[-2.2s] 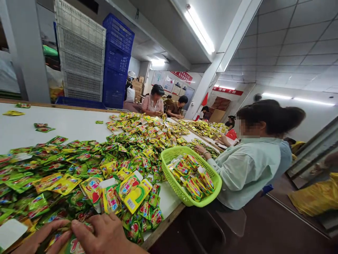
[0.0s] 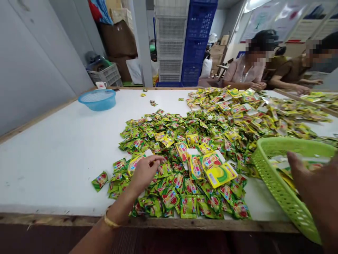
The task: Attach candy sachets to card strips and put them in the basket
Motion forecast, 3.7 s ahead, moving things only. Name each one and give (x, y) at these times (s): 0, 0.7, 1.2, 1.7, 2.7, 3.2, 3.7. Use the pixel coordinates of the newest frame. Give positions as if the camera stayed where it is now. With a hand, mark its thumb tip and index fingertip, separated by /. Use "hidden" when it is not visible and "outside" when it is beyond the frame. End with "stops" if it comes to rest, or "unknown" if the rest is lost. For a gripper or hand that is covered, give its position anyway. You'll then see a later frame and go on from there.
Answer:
yellow watermelon-print candy card pack: (182, 151) (180, 149) (181, 173) (183, 188) (173, 191) (173, 189) (172, 192)
small yellow candy sachet: (167, 141) (161, 152) (158, 160) (154, 170) (159, 183) (161, 181) (161, 190)
left hand: (160, 159)/(165, 158) (162, 154)/(160, 158) (161, 173)/(161, 171) (161, 169)/(155, 173) (163, 179)/(161, 178) (165, 177)/(166, 177) (167, 181)/(166, 188)

